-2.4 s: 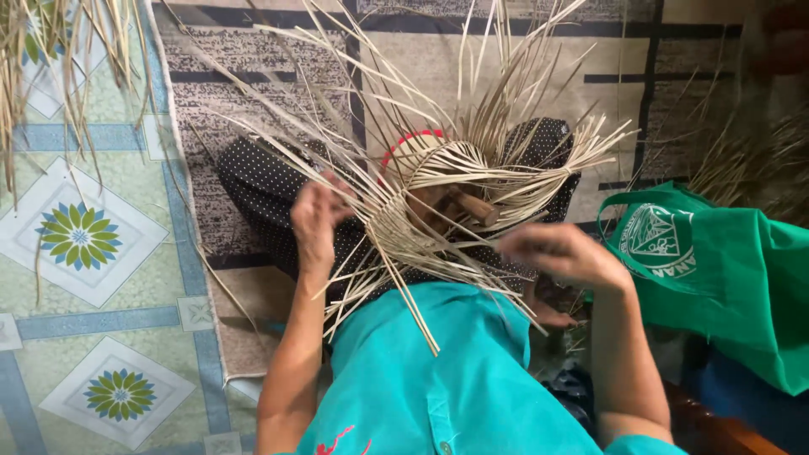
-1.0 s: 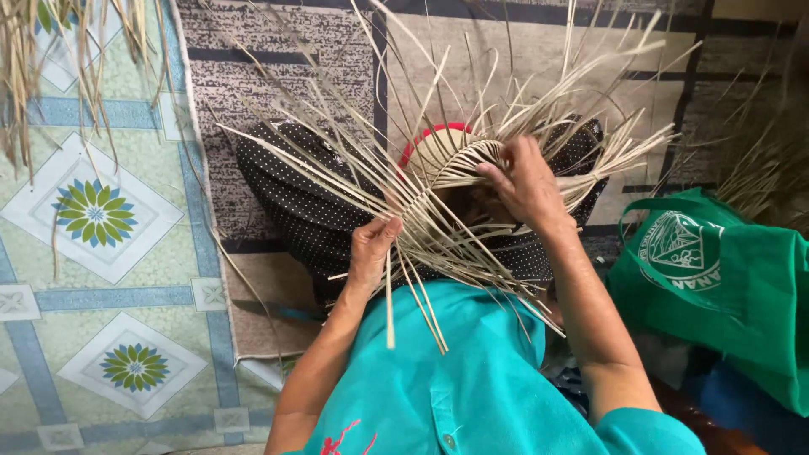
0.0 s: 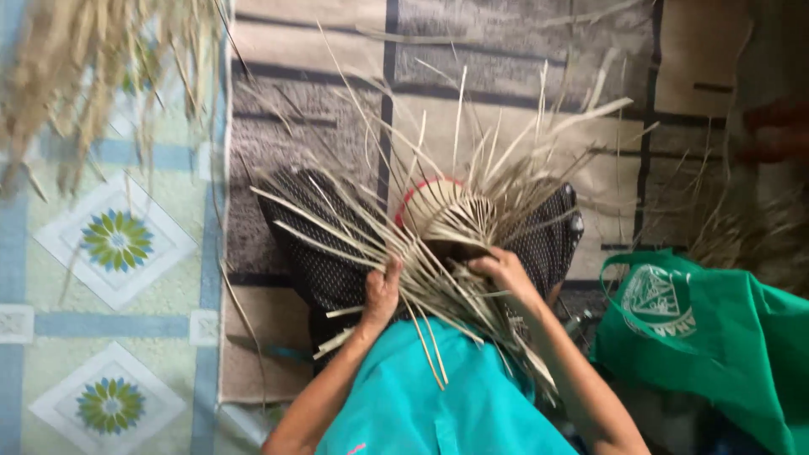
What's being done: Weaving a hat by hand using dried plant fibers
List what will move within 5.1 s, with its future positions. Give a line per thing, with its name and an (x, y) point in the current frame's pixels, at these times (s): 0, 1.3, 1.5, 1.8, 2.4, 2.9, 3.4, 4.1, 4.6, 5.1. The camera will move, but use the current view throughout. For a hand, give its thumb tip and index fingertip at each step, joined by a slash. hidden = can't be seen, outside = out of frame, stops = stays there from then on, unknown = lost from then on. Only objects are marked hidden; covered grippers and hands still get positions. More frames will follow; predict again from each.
partly woven straw hat: (446, 238) (416, 228) (427, 233) (426, 230) (432, 229) (433, 233) (440, 230) (443, 226) stops
left hand: (395, 261)/(403, 276) (301, 259)/(311, 248) (381, 266)/(381, 267) (382, 266)/(382, 266) (391, 270)/(384, 273) (396, 242)/(392, 244) (405, 231)/(398, 225) (275, 190)/(262, 183) (394, 194)/(385, 199) (228, 65)/(216, 49)
right hand: (465, 264)/(469, 258) (431, 261)/(422, 254) (381, 259)/(371, 249) (368, 260)/(365, 250) (336, 211)/(340, 205) (402, 271)/(414, 267) (414, 253)/(431, 258) (411, 248)/(427, 263) (420, 244)/(427, 257) (421, 244)/(428, 257)

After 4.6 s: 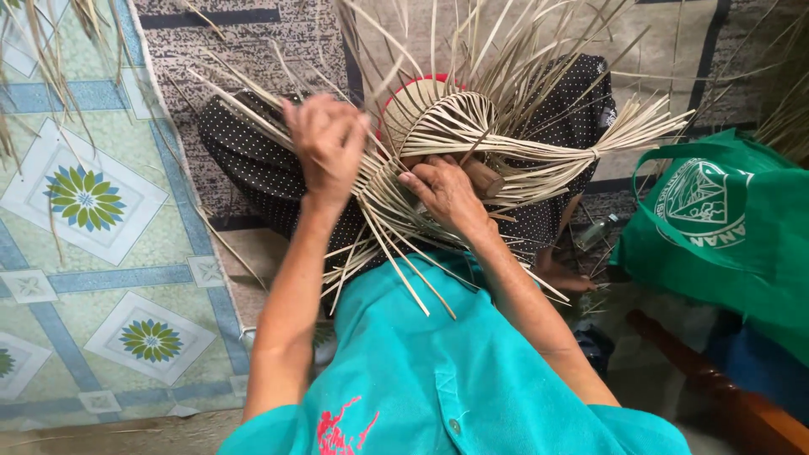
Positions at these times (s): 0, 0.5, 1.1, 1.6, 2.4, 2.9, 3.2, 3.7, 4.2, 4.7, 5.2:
partly woven straw hat: (436, 148) (435, 143) (440, 138) (438, 136) (416, 148) (412, 151) (407, 158) (403, 148) (418, 166) (406, 155) (392, 163)
single dried fiber strand: (230, 250) (230, 250) (230, 250) (230, 250) (230, 250) (230, 250) (230, 250) (230, 250) (230, 250) (230, 250) (147, 245)
left hand: (364, 110)/(355, 118) outside (404, 141)/(392, 145) outside/(265, 1) (359, 197)/(360, 195) (341, 181)/(351, 192) (226, 150)/(235, 151) (344, 167)/(352, 178) (340, 157)/(337, 161) (130, 222)/(131, 221) (166, 243)/(159, 240)
right hand: (402, 177)/(414, 190) (404, 177)/(416, 189) (404, 172)/(416, 185) (408, 175)/(419, 185) (394, 190)/(422, 195) (393, 199)/(412, 200) (397, 200)/(414, 201) (386, 222)/(399, 199) (393, 219)/(373, 192) (468, 172)/(460, 157) (443, 186)/(436, 170)

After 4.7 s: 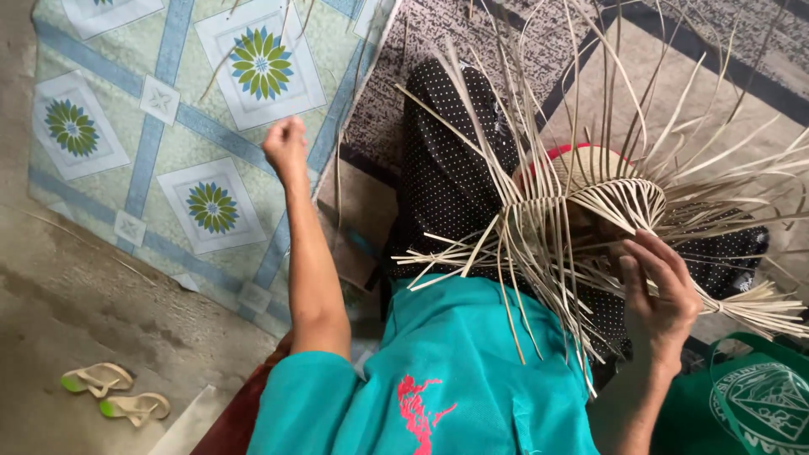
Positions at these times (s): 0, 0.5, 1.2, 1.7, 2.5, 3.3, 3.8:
partly woven straw hat: (584, 215) (574, 214) (593, 207) (594, 207) (599, 222) (628, 249) (628, 249)
single dried fiber strand: (338, 177) (308, 148) (355, 134) outside outside (502, 261) (602, 257)
left hand: (298, 122)/(298, 121) (313, 154)/(310, 149) (352, 167)/(338, 158) (408, 13)/(409, 18) outside (550, 331)/(543, 334) (717, 412)/(784, 435)
right hand: (624, 261)/(629, 245) (599, 258)/(604, 242) (586, 253)/(583, 238) (620, 265)/(629, 243) (634, 280)/(644, 262) (586, 379)/(554, 328) (698, 384)/(699, 392)

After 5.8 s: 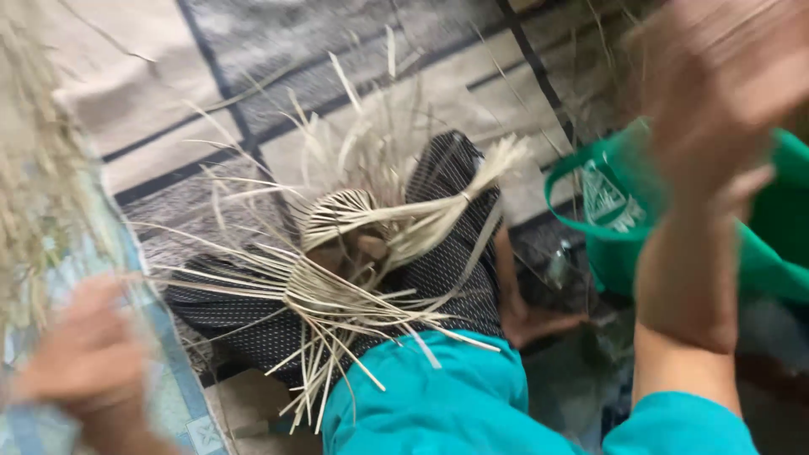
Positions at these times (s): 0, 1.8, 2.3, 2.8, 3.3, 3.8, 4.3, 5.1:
single dried fiber strand: (468, 272) (198, 237) (299, 284) (309, 279) (308, 274) (300, 263) (298, 281) hidden
left hand: (142, 273)/(131, 284) (186, 305)/(184, 302) (278, 327)/(282, 322) (298, 338)/(301, 334) (255, 309)/(254, 305) (295, 285)/(293, 280) stops
right hand: (535, 79)/(530, 51) (341, 58)/(349, 81) (324, 239)/(330, 236) (324, 227)/(328, 217) (324, 241)/(332, 232) (319, 236)/(300, 222) (311, 277)/(300, 276) (304, 287)/(300, 288)

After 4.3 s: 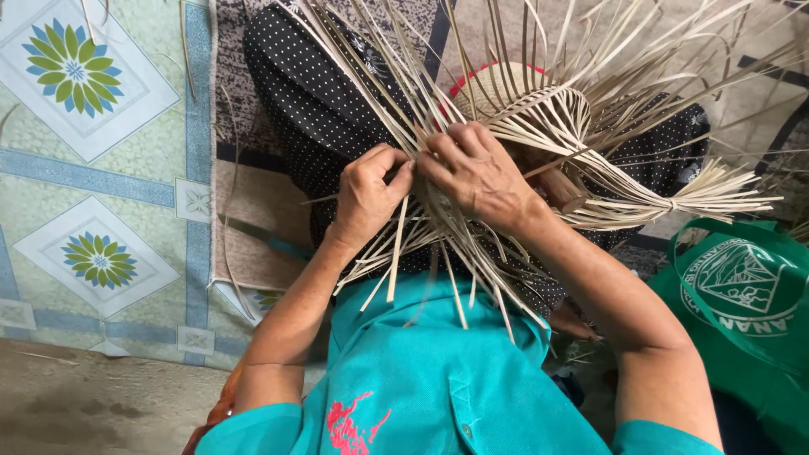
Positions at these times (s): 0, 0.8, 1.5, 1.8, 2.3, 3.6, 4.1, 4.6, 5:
left hand: (409, 162)/(414, 168) (414, 167)/(417, 162) (421, 161)/(424, 161) (438, 168)/(433, 168) (422, 157)/(426, 159) (431, 145)/(433, 153) (439, 156)/(436, 149) (440, 149)/(441, 147) (442, 142)/(441, 145)
right hand: (431, 167)/(422, 158) (424, 178)/(417, 175) (429, 163)/(426, 160) (423, 142)/(420, 143) (430, 170)/(426, 164) (443, 160)/(446, 151) (443, 133)/(443, 133) (446, 130)/(445, 117) (450, 169)/(455, 153)

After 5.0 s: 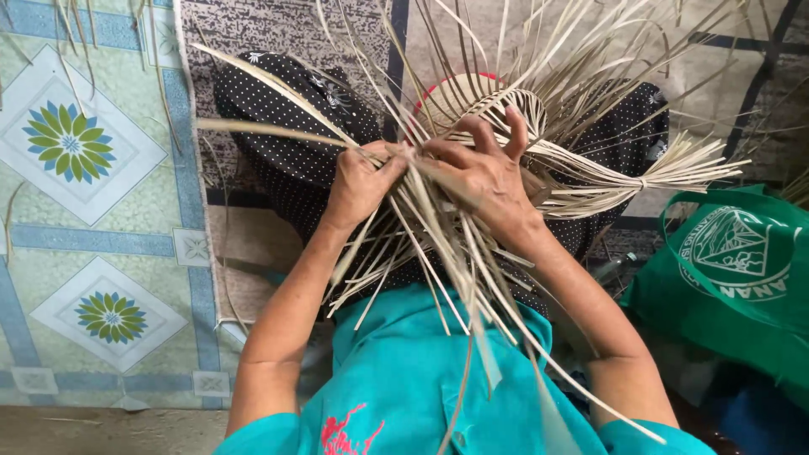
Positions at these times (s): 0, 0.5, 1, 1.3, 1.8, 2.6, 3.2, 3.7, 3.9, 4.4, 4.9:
left hand: (407, 156)/(408, 159) (418, 166)/(416, 152) (416, 159)/(419, 152) (395, 158)/(407, 150) (437, 189)/(423, 152) (420, 147)/(423, 141) (425, 141)/(418, 141) (436, 138)/(426, 134) (427, 145)/(425, 140) (422, 124)/(411, 117) (426, 128)/(414, 123)
right hand: (416, 179)/(418, 164) (411, 152)/(408, 138) (418, 134)/(428, 139) (430, 125)/(429, 130) (432, 133)/(427, 128) (433, 139)/(433, 126) (453, 177)/(452, 172) (425, 173)/(428, 137) (428, 173)/(423, 162) (553, 261)/(549, 266) (596, 291)/(591, 292)

